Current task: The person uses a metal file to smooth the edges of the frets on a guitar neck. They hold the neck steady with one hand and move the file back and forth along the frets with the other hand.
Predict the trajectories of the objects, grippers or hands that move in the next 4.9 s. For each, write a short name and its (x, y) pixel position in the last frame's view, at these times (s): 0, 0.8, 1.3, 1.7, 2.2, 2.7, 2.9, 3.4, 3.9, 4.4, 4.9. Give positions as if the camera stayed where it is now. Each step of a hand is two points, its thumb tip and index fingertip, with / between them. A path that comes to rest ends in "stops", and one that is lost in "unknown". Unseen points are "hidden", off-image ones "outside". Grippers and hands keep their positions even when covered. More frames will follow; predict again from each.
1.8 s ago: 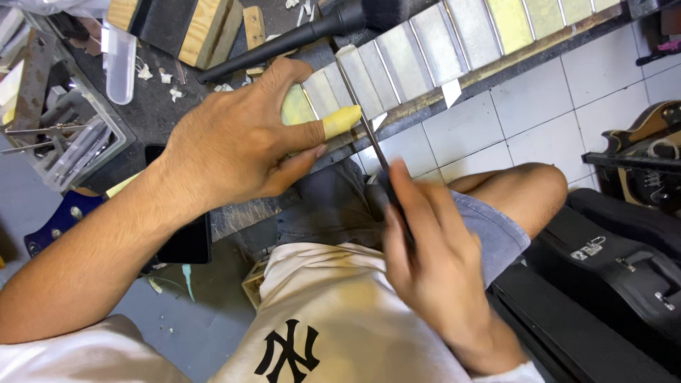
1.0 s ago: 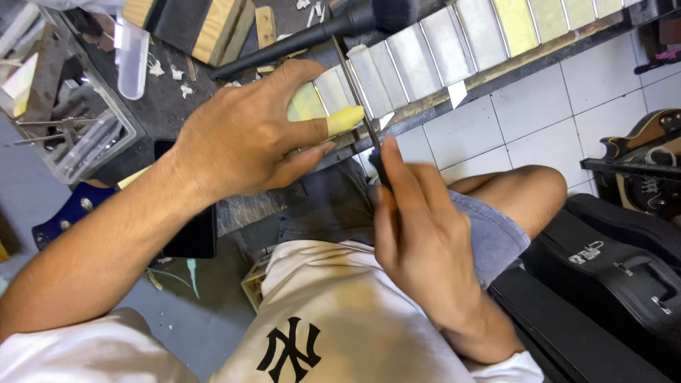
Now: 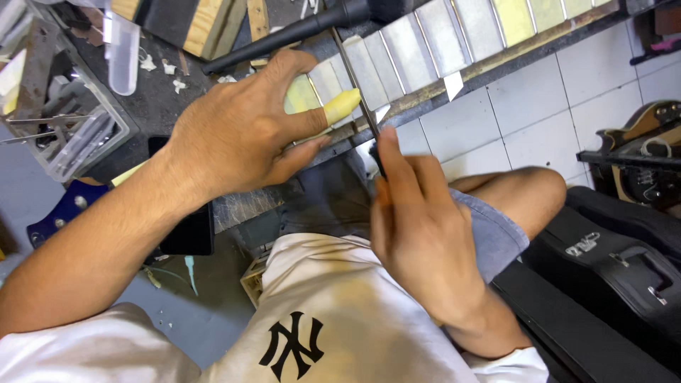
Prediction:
metal file with black and blue handle: (369, 119) (395, 177) (393, 176) (384, 149) (389, 166) (397, 175) (371, 112) (397, 178) (411, 154) (369, 104) (402, 169)
left hand: (321, 138)/(314, 118) (322, 136)/(329, 99) (318, 143)/(335, 117) (320, 143)/(321, 121) (320, 140)/(321, 124) (321, 143)/(319, 128) (317, 141)/(320, 126) (321, 143)/(321, 121) (321, 136)/(326, 121) stops
right hand: (383, 184)/(386, 132) (414, 237)/(407, 195) (406, 230)/(408, 192) (402, 216)/(404, 172) (404, 221)/(407, 182) (414, 227)/(415, 190) (387, 173)/(389, 127) (409, 223)/(411, 184) (433, 200)/(431, 159) (389, 167)/(388, 120) (424, 225)/(431, 187)

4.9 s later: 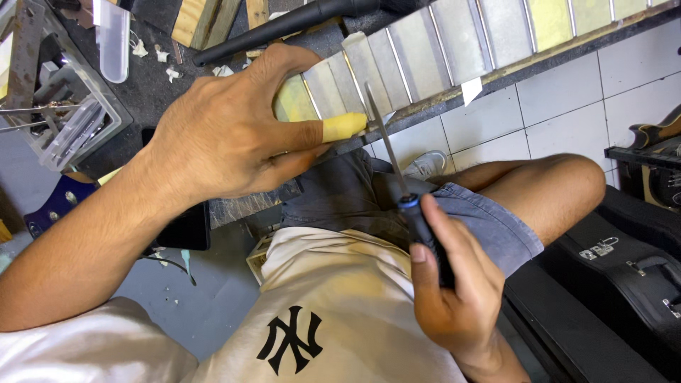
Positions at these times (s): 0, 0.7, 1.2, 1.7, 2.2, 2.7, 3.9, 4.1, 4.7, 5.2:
metal file with black and blue handle: (402, 184) (396, 183) (399, 177) (362, 103) (362, 123) (385, 164) (381, 155) (366, 142) (360, 98) (358, 97)
left hand: (320, 145)/(326, 124) (315, 153)/(316, 122) (318, 144)/(325, 111) (317, 151)/(322, 110) (318, 149)/(319, 113) (317, 154)/(321, 118) (320, 147)/(313, 127) (318, 147)/(310, 136) (320, 149)/(321, 129) (318, 149)/(318, 111)
right hand: (421, 247)/(432, 206) (414, 238)/(416, 199) (414, 242)/(418, 203) (380, 184)/(376, 124) (380, 209)/(374, 145) (395, 250)/(389, 187) (407, 221)/(396, 182) (390, 205)/(385, 164) (377, 166)/(378, 121) (380, 193)/(364, 128)

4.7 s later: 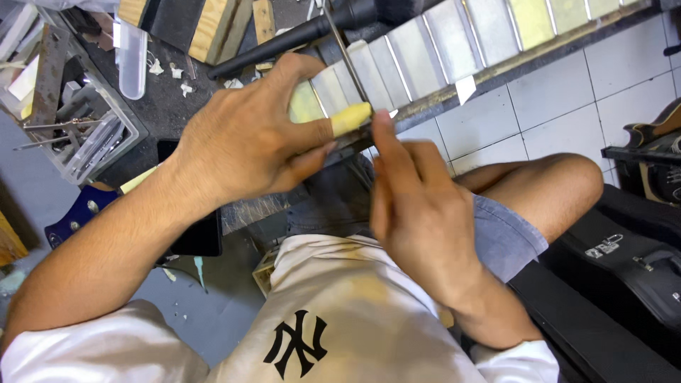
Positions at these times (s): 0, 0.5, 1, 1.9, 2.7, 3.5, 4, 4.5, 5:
metal file with black and blue handle: (364, 98) (362, 98) (378, 137) (368, 113) (392, 157) (406, 187) (434, 157) (404, 190) (391, 148)
left hand: (327, 149)/(327, 129) (326, 148)/(325, 113) (324, 146)/(336, 107) (328, 144)/(335, 112) (334, 147)/(335, 133) (324, 152)/(332, 140) (328, 142)/(337, 125) (325, 140)/(336, 124) (326, 137)/(329, 127)
right hand: (382, 161)/(382, 117) (385, 188)/(369, 126) (407, 235)/(379, 168) (384, 185)/(376, 128) (413, 226)/(402, 176) (424, 241)/(417, 201) (458, 207)/(457, 164) (426, 245)/(423, 204) (419, 199)/(412, 156)

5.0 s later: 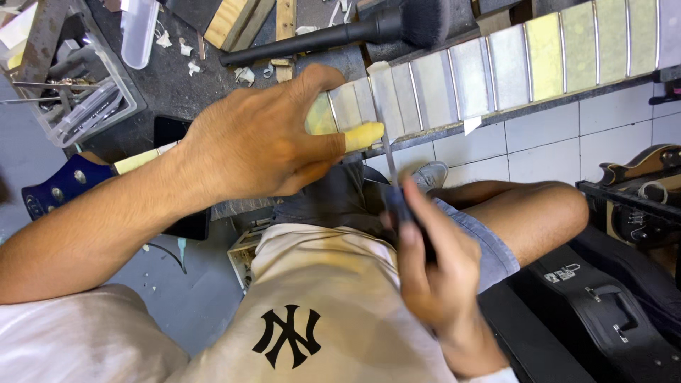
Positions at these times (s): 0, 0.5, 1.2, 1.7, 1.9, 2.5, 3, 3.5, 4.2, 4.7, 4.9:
metal file with black and blue handle: (393, 173) (380, 116) (399, 195) (395, 149) (404, 215) (389, 163) (386, 145) (390, 174) (387, 147) (383, 119) (406, 197)
left hand: (330, 149)/(336, 140) (325, 155)/(351, 114) (323, 161)/(337, 143) (338, 160)/(333, 137) (333, 158)/(329, 140) (331, 160)/(332, 144) (331, 156)/(330, 142) (331, 158)/(327, 138) (329, 162)/(327, 132) (332, 162)/(333, 120) (331, 162)/(330, 122)
right hand: (411, 227)/(411, 184) (400, 185)/(399, 134) (423, 252)/(422, 208) (413, 212)/(420, 162) (417, 269)/(424, 232) (396, 222)/(411, 181) (399, 204)/(407, 161) (400, 240)/(410, 199) (393, 213)/(404, 167) (394, 192)/(406, 136) (426, 255)/(432, 208)

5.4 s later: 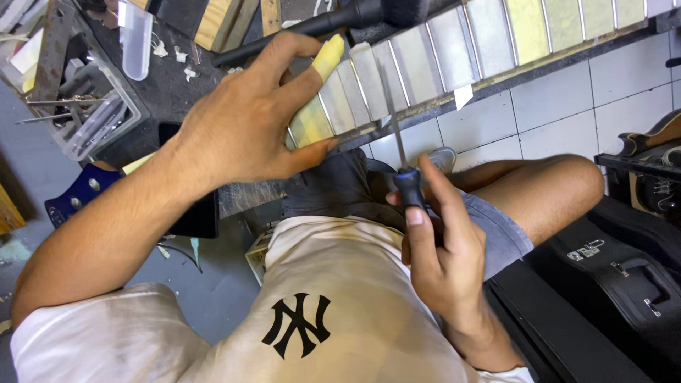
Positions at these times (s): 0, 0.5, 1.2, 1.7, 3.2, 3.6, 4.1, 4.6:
metal file with black and blue handle: (402, 156) (404, 178) (393, 186) (397, 173) (384, 139) (389, 185) (393, 176) (384, 160)
left hand: (333, 142)/(326, 70) (331, 139)/(344, 72) (321, 136)/(326, 132) (324, 140)/(329, 130) (330, 133)/(323, 86) (318, 143)/(325, 130) (315, 147)/(340, 121) (312, 143)/(322, 127)
right hand: (419, 210)/(427, 163) (418, 235)/(428, 191) (406, 238)/(412, 201) (411, 231)/(419, 188) (399, 194)/(402, 149) (408, 239)/(405, 207) (402, 231)/(401, 192) (391, 233)/(387, 183)

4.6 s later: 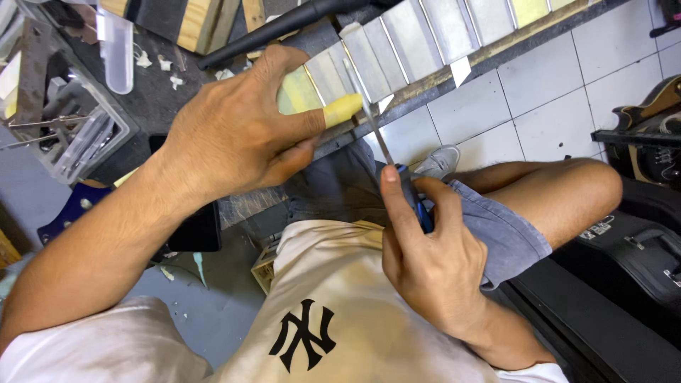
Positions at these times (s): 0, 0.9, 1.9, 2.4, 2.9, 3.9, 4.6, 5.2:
metal file with black and blue handle: (384, 149) (376, 117) (381, 135) (404, 131) (394, 168) (386, 140) (387, 134) (366, 80)
left hand: (308, 138)/(317, 120) (312, 138)/(308, 120) (313, 135)/(318, 114) (312, 133)/(313, 114) (310, 137)/(323, 112) (306, 134)/(352, 83) (310, 132)/(337, 81) (313, 125)/(337, 93)
right hand: (400, 225)/(390, 172) (392, 180)/(393, 136) (403, 220)/(384, 162) (402, 217)/(392, 139) (408, 223)/(409, 187) (420, 210)/(385, 168) (407, 214)/(394, 156) (391, 181)/(374, 103)

